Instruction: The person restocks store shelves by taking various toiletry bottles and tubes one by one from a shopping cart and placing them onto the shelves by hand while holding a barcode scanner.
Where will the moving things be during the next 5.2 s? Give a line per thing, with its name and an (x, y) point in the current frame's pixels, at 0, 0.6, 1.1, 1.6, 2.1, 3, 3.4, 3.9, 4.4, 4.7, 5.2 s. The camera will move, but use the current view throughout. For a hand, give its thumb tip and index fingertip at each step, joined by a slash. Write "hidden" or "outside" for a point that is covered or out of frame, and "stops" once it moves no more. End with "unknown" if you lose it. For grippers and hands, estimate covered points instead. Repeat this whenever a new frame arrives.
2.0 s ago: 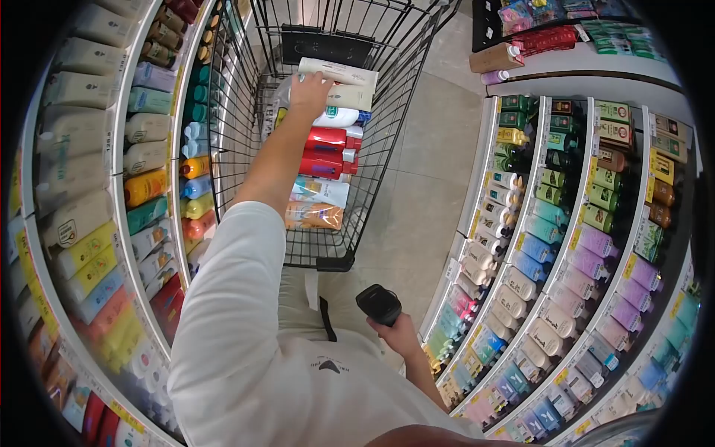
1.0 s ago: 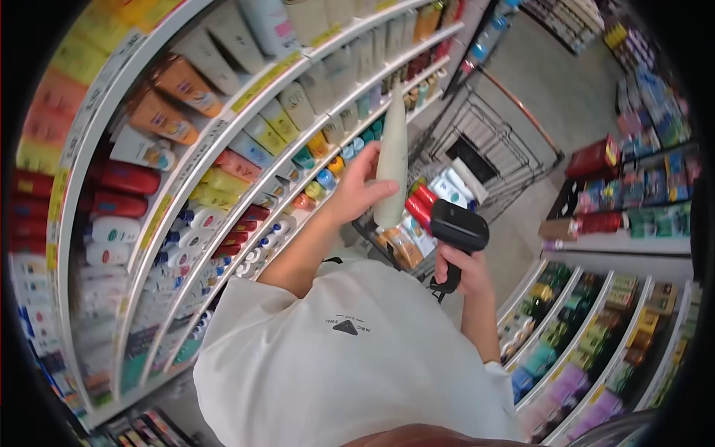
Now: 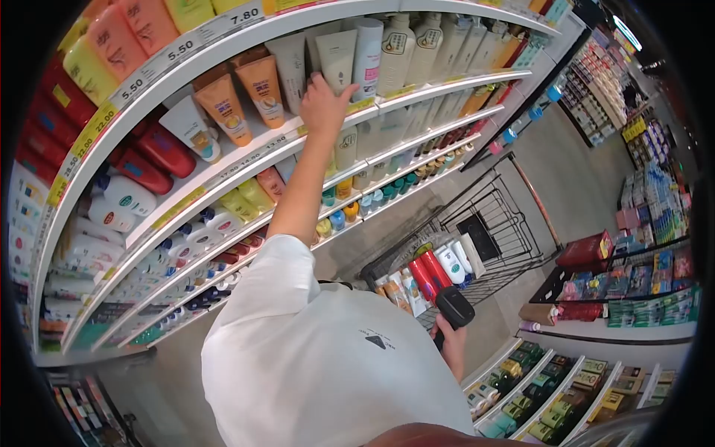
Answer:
black barcode scanner: (452, 308) (452, 307) (432, 337) (389, 372) (451, 368) (438, 333) (436, 326) (425, 325) (425, 331) (415, 348) (395, 369)
white squeeze tube: (473, 255) (473, 255) (473, 255) (475, 262) (488, 282) (276, 99) (295, 77) (299, 75) (302, 81) stops
left hand: (360, 87)/(318, 80) (350, 97)/(317, 85) (464, 251)/(467, 248) (464, 256)/(470, 250) (477, 266)/(482, 293) (297, 120)/(272, 101) (308, 102)/(286, 94) (312, 101)/(287, 91) (387, 202)/(384, 187) (401, 294)/(407, 287) (389, 301)/(404, 293)
right hand: (437, 316)/(441, 312) (439, 313)/(441, 309) (420, 338)/(418, 344) (379, 366)/(377, 370) (438, 370)/(437, 368) (423, 341)/(424, 336) (421, 333)/(422, 330) (411, 333)/(411, 330) (412, 336)/(412, 336) (405, 353)/(405, 355) (387, 371)/(386, 376)

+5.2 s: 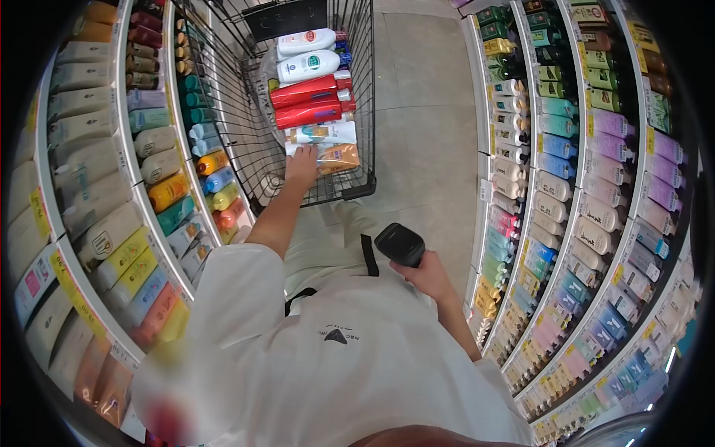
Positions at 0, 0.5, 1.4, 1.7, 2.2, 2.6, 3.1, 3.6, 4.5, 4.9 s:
black barcode scanner: (400, 246) (399, 245) (329, 338) (335, 295) (315, 290) (307, 283) (313, 266) (321, 245) (405, 254) (421, 258)
orange squeeze tube: (333, 158) (284, 185) (186, 338) (151, 421) (96, 392) (93, 383) stops
left hand: (318, 172)/(315, 147) (283, 209)/(302, 191) (194, 355)/(192, 319) (153, 408)/(144, 415) (103, 379)/(113, 393) (103, 370)/(111, 385) (103, 356)/(109, 371) (135, 314)/(122, 326) (317, 175)/(312, 167) (312, 171)/(308, 155)
right hand: (394, 264)/(402, 260) (394, 275)/(393, 262) (341, 353)/(321, 328) (344, 315)/(324, 294) (327, 307)/(306, 287) (325, 305)/(299, 279) (328, 285)/(315, 275) (329, 268)/(321, 253) (403, 272)/(407, 263) (411, 277)/(419, 268)

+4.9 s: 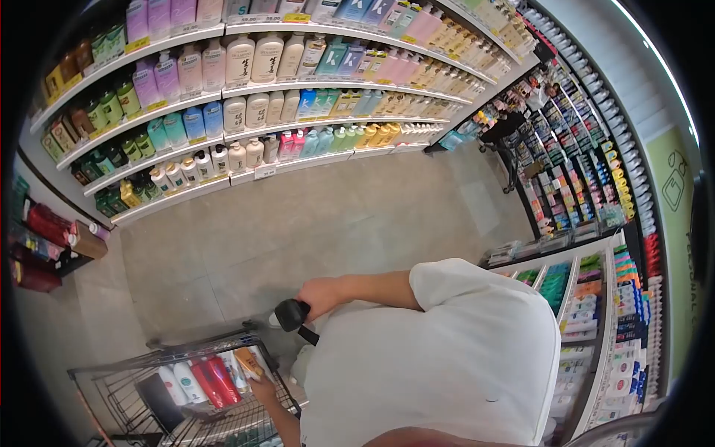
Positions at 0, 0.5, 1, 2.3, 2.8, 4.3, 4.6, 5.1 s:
black barcode scanner: (292, 316) (262, 336) (241, 376) (304, 425) (299, 423) (286, 383) (290, 381) (312, 372)
orange squeeze tube: (249, 364) (233, 393) (211, 442) outside outside outside stops
wire shopping cart: (184, 391) (184, 391) (184, 391) (184, 391) (184, 391) (184, 391) (184, 391) (203, 399)
left hand: (265, 375)/(255, 377) (244, 396)/(233, 396) outside/(219, 436) outside outside outside outside (384, 410)/(382, 415)
right hand: (309, 324)/(304, 311) (282, 341)/(273, 327) (269, 378)/(255, 361) (322, 416)/(313, 422) (315, 414)/(305, 421) (295, 376)/(281, 379) (297, 372)/(283, 374) (318, 363)/(302, 372)

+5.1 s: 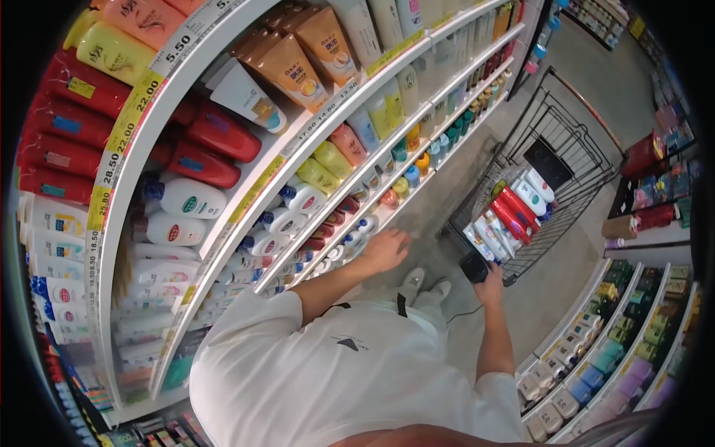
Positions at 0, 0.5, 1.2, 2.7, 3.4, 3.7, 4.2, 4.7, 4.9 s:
black barcode scanner: (474, 267) (437, 307) (408, 351) (410, 401) (471, 415) (449, 403) (441, 396) stops
white tube with teal and gold label: (500, 231) (500, 231) (500, 231) (447, 341) (240, 123) (274, 94) (274, 87) (270, 90) (268, 97)
wire shopping cart: (530, 184) (508, 242) (466, 283) stops
left hand: (405, 250)/(403, 242) (415, 287)/(420, 279) (402, 314)/(408, 309) (430, 380)/(453, 363) (245, 163)/(225, 150) (279, 130)/(256, 125) (289, 122)/(263, 119) (295, 122)/(264, 118) (292, 131)/(257, 122)
right hand: (473, 278)/(483, 263) (431, 313)/(446, 302) (395, 353)/(404, 347) (402, 406)/(419, 400) (462, 408)/(462, 412) (440, 400)/(440, 404) (430, 396)/(430, 399) stops

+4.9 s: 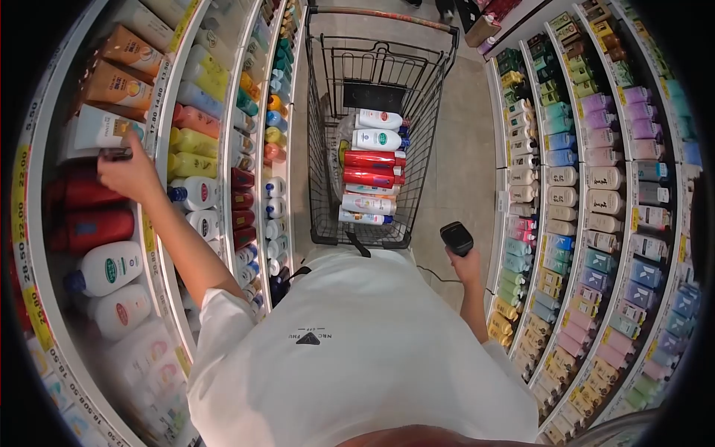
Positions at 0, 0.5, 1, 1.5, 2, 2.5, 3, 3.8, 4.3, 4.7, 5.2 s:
black barcode scanner: (456, 239) (451, 256) (451, 281) (446, 271) (440, 285) (457, 263) (460, 250) (442, 315) (449, 299) (441, 278) (436, 291)
red pump bottle: (370, 177) (370, 177) (370, 177) (370, 177) (370, 177) (370, 177) (370, 177) (370, 177) (379, 177) (398, 208) (418, 239)
left hand: (139, 129)/(111, 151) (355, 182)/(354, 171) (358, 215)/(362, 194) (356, 220)/(360, 196) (362, 215)/(365, 195) (439, 156)/(440, 144) (419, 233)/(415, 223) (363, 208)/(364, 192) (370, 187)/(373, 169) (398, 203)/(408, 215) (414, 225)/(428, 239)
right hand: (448, 248)/(453, 250) (443, 264)/(449, 269) (443, 286)/(449, 289) (437, 279)/(443, 282) (434, 292)/(439, 294) (452, 272)/(457, 271) (456, 261)/(461, 260) (433, 322)/(438, 328) (440, 305)/(446, 310) (441, 290)/(447, 279) (432, 312)/(440, 299)

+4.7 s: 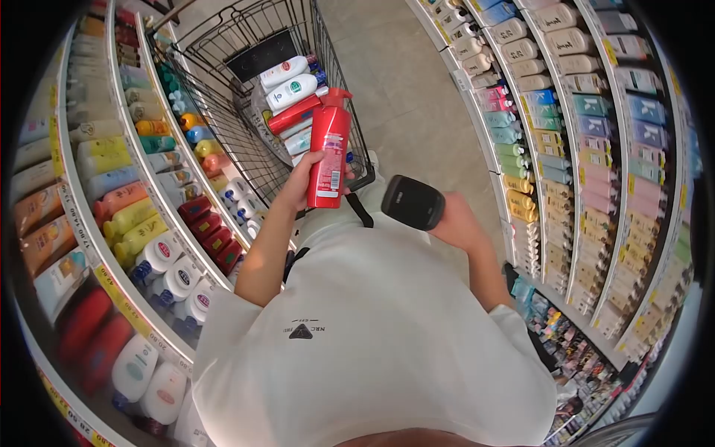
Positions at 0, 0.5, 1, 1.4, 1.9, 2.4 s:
black barcode scanner: (412, 203) (412, 222) (412, 223) (397, 200) (393, 181) (392, 187)
red pump bottle: (328, 152) (363, 172) (272, 171) (113, 312) (80, 341) (76, 318)
left hand: (322, 149)/(343, 152) (349, 163)/(376, 168) (242, 184)/(292, 163) (123, 293)/(96, 317) (77, 324)/(90, 361) (77, 302)/(90, 337)
right hand: (417, 217)/(420, 200) (419, 247)/(422, 226) (417, 251)/(417, 214) (393, 223)/(393, 207) (391, 201)/(396, 194) (388, 202)/(393, 197)

